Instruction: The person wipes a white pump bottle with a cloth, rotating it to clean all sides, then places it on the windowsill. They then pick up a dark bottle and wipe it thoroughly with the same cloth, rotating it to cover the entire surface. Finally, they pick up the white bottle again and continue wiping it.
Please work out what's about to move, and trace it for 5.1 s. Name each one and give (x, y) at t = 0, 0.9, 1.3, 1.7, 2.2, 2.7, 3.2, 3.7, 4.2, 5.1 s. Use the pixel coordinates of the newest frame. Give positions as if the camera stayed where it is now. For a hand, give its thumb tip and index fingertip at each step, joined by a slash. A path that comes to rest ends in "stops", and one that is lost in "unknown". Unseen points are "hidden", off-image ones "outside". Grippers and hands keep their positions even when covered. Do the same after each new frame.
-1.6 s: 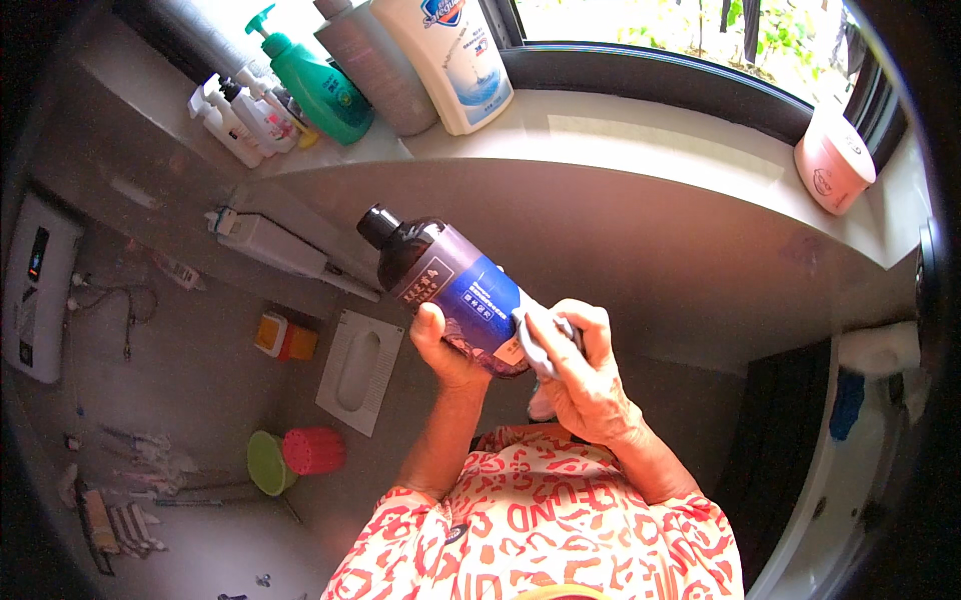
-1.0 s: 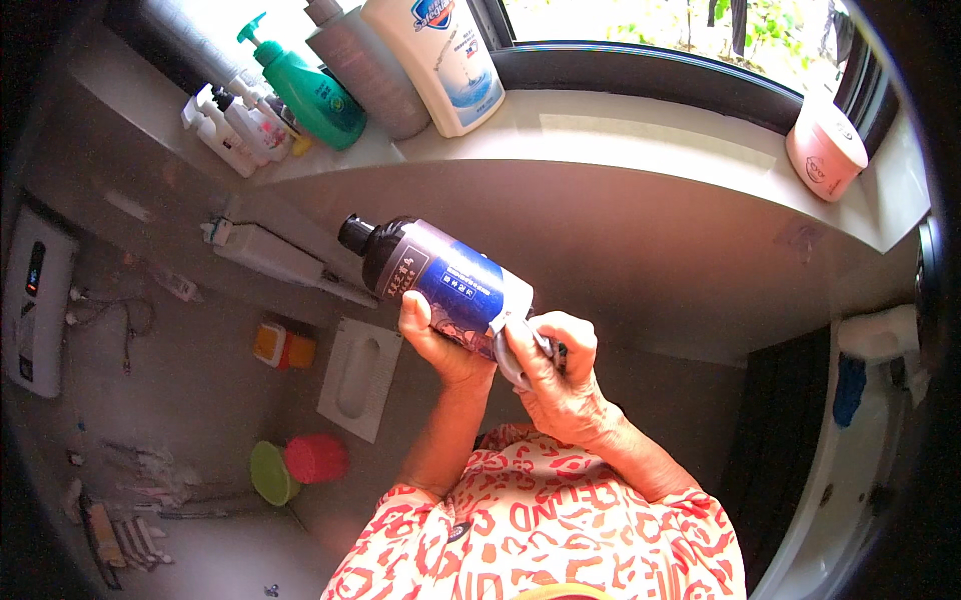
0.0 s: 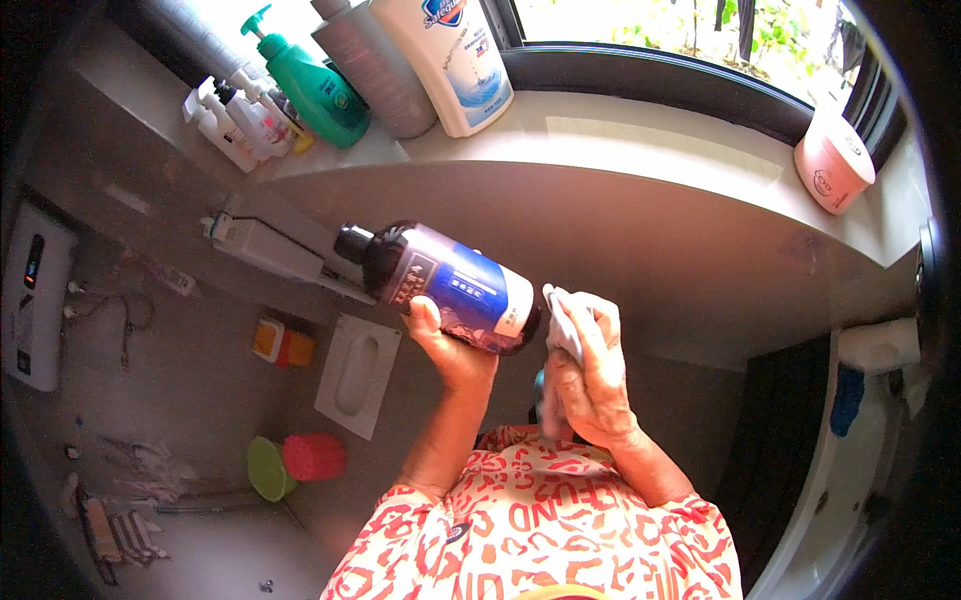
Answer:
dark bottle with blue label: (446, 285) (510, 315) (538, 324) (520, 314) (506, 189) (573, 61) (564, 52) (553, 40) stops
white bottle with blue pump: (451, 54) (451, 54) (451, 54) (451, 54) (451, 54) (451, 54) (451, 54) (443, 47) (421, 120) (465, 211)
gray cloth: (560, 339) (559, 297) (591, 286) (598, 366) (619, 290) (621, 170) (613, 142) (599, 152) (613, 196) (550, 279)
left hand: (410, 301)/(438, 258) (467, 347)/(511, 280) (507, 364)/(525, 287) (470, 364)/(504, 248) (500, 211)/(474, 151) (614, 82)/(532, 23) (608, 91)/(509, 44) (482, 63)/(402, 45) (436, 136)/(372, 123) (449, 216)/(446, 196)
right hand: (552, 363)/(551, 312) (550, 342)/(547, 271) (594, 291)/(562, 243) (586, 305)/(548, 294) (619, 296)/(620, 256) (625, 178)/(628, 136) (606, 155)/(601, 112) (607, 158)/(603, 118) (617, 181)/(642, 157) (557, 306)/(553, 273)

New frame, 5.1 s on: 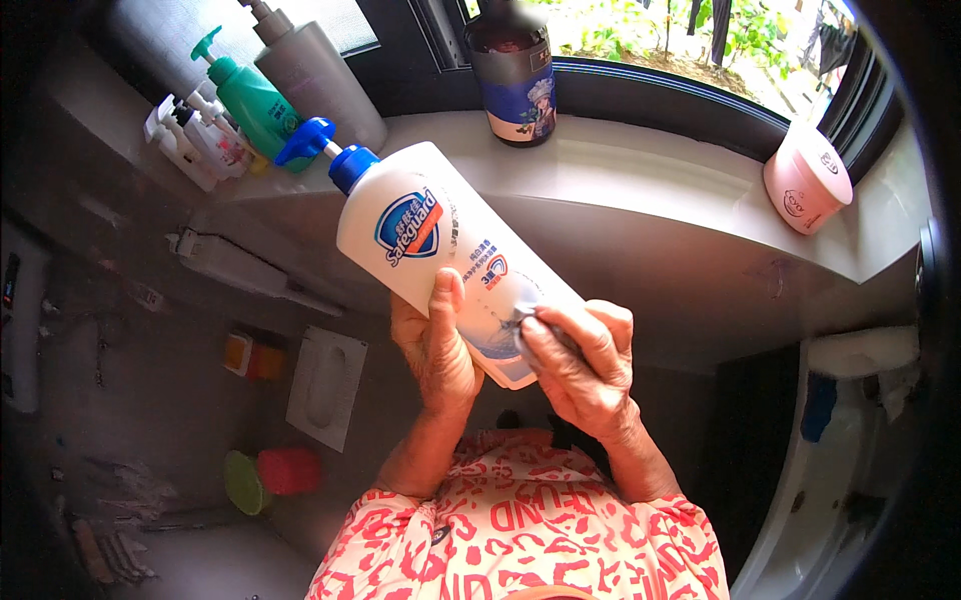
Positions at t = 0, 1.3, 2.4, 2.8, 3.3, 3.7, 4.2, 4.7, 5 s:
white bottle with blue pump: (451, 262) (454, 280) (461, 296) (466, 310) (484, 325) (494, 330) (502, 334) (509, 323) (530, 324)
gray cloth: (535, 330) (528, 342) (537, 339) (554, 329) (542, 330) (535, 333) (534, 342) (548, 354) (561, 336)
left hand: (438, 277)/(432, 252) (456, 288)/(437, 265) (468, 311)/(460, 278) (481, 328)/(470, 290) (483, 351)/(496, 301) (515, 384)/(508, 321) (523, 388)/(518, 326) (510, 366)/(522, 321) (513, 371)/(541, 326)
right hand: (542, 351)/(538, 326) (531, 375)/(520, 346) (534, 373)/(522, 336) (544, 341)/(536, 290) (534, 341)/(524, 292) (540, 339)/(524, 289) (535, 358)/(521, 315) (555, 387)/(541, 350) (566, 366)/(563, 338)

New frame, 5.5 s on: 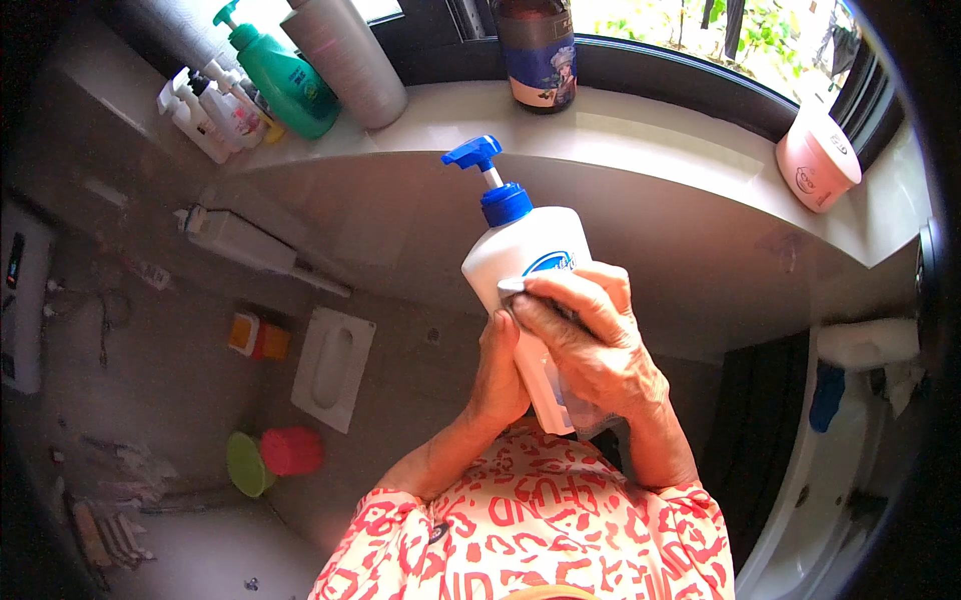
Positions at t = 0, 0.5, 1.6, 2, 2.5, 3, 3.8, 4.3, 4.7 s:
white bottle with blue pump: (542, 298) (549, 314) (545, 305) (528, 301) (530, 317) (517, 315) (499, 310) (469, 297) (471, 297)
gray cloth: (541, 298) (554, 274) (575, 285) (581, 320) (579, 287) (579, 312) (579, 340) (577, 341) (549, 316)
left hand: (486, 314)/(536, 285) (521, 331)/(544, 295) (498, 325)/(541, 289) (494, 320)/(524, 282) (480, 319)/(526, 278) (449, 306)/(506, 270) (423, 300)/(479, 260) (392, 305)/(443, 258) (405, 314)/(457, 260)
right hand: (548, 340)/(527, 306) (542, 309)/(521, 268) (552, 313)/(541, 270) (574, 307)/(553, 259) (586, 297)/(560, 251) (593, 330)/(561, 301) (587, 352)/(558, 332) (583, 356)/(561, 320) (566, 339)/(546, 295)

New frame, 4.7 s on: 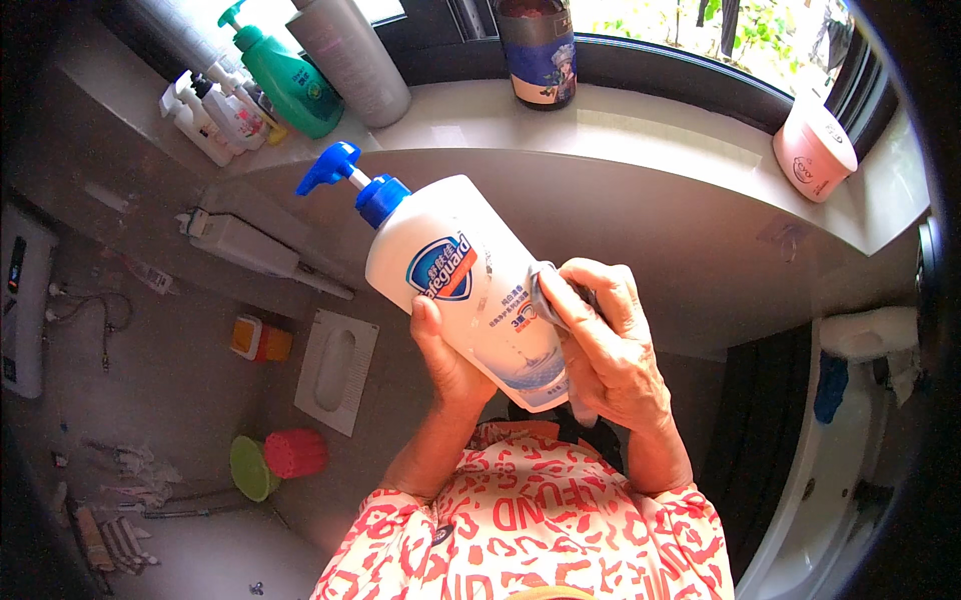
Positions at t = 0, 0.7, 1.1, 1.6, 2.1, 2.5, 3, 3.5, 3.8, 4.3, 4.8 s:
white bottle with blue pump: (471, 286) (478, 274) (477, 266) (483, 262) (458, 277) (469, 284) (490, 293) (516, 307) (519, 310) (542, 328) (533, 334)
gray cloth: (553, 303) (537, 311) (548, 321) (592, 312) (557, 328) (551, 338) (538, 306) (543, 308) (562, 311) (585, 291) (562, 317)
left hand: (403, 302)/(458, 251) (427, 289)/(479, 248) (417, 283)/(462, 242) (414, 278)/(449, 234) (389, 269)/(435, 246) (407, 277)/(463, 266) (425, 279)/(484, 266) (485, 288)/(509, 276) (516, 294)/(504, 276) (541, 315)/(524, 281) (500, 293)/(524, 290)
right hand: (570, 328)/(550, 280) (532, 346)/(505, 297) (548, 355)/(533, 312) (594, 314)/(587, 280) (556, 341)/(540, 306) (539, 361)/(512, 333) (525, 341)/(500, 307) (532, 332)/(521, 287) (544, 338)/(536, 292) (577, 298)/(565, 263) (561, 332)/(545, 296)

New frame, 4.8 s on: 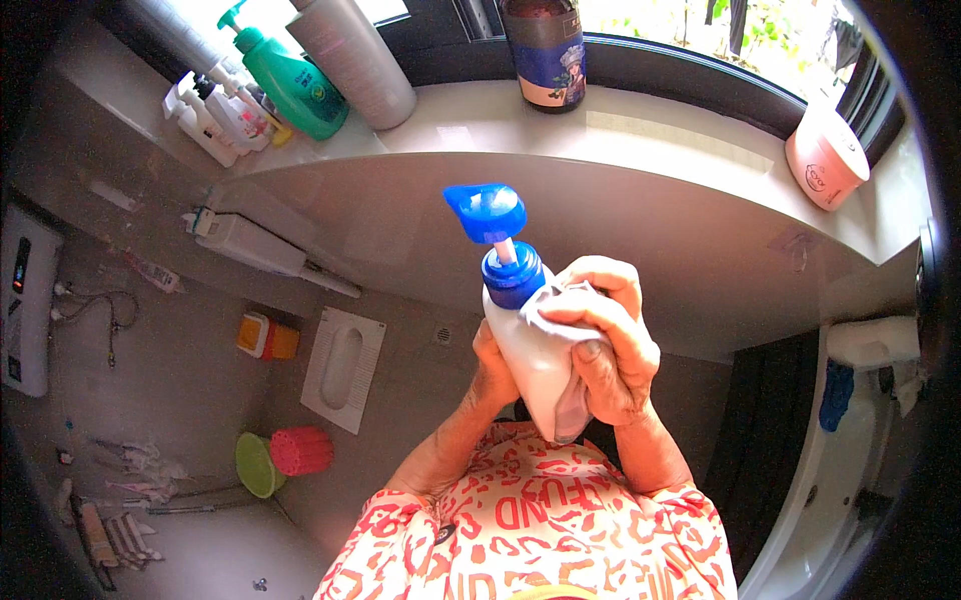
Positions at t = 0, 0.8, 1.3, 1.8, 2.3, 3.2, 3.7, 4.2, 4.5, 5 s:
white bottle with blue pump: (539, 342) (564, 348) (561, 346) (569, 340) (566, 327) (576, 336) (585, 339) (590, 344) (586, 345) (573, 338)
gray cloth: (568, 333) (610, 295) (602, 318) (630, 292) (627, 300) (656, 277) (670, 282) (667, 301) (655, 300) (648, 312)
left hand: (506, 300)/(531, 297) (517, 322)/(544, 293) (530, 313)/(549, 292) (525, 321)/(553, 285) (547, 321)/(542, 292) (558, 328)/(558, 299) (565, 334)/(563, 303) (558, 327)/(568, 304) (557, 330)/(570, 301) (545, 318)/(555, 287)
right hand: (566, 348)/(550, 311) (590, 308)/(588, 255) (578, 340)/(583, 298) (598, 313)/(608, 273) (597, 319)/(602, 280) (623, 297)/(639, 239) (619, 302)/(641, 261) (693, 304)/(645, 248) (617, 327)/(614, 276) (600, 319)/(618, 290)

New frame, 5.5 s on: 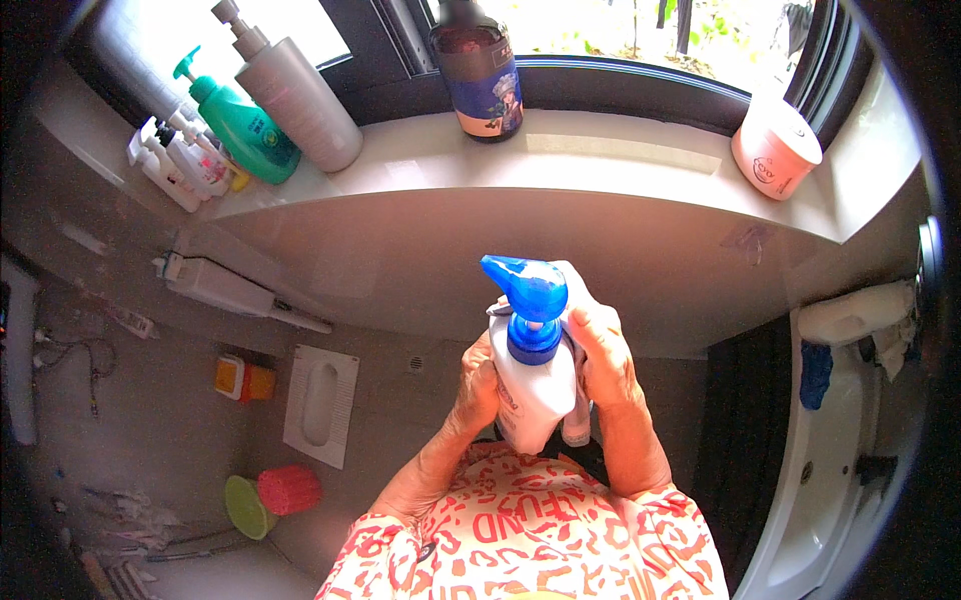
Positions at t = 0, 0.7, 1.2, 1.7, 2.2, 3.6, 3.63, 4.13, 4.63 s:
white bottle with blue pump: (533, 374) (506, 366) (512, 366) (482, 353) (466, 333) (455, 337) (452, 337) (444, 336) (444, 321)
gray cloth: (577, 337) (527, 383) (562, 384) (508, 352) (488, 342) (491, 331) (491, 333) (477, 314) (485, 392)
left hand: (492, 361)/(521, 322) (468, 346)/(504, 332) (496, 357)/(506, 320) (480, 333)/(471, 310) (454, 312)/(457, 299) (387, 378)/(440, 288) (386, 375)/(438, 287) (355, 370)/(422, 283) (366, 338)/(451, 287)
right hand: (573, 317)/(530, 298) (538, 398)/(516, 358) (533, 310)/(503, 279) (515, 369)/(497, 305) (492, 362)/(480, 309) (492, 355)/(477, 309) (489, 363)/(474, 316) (477, 356)/(458, 299) (466, 412)/(449, 400)

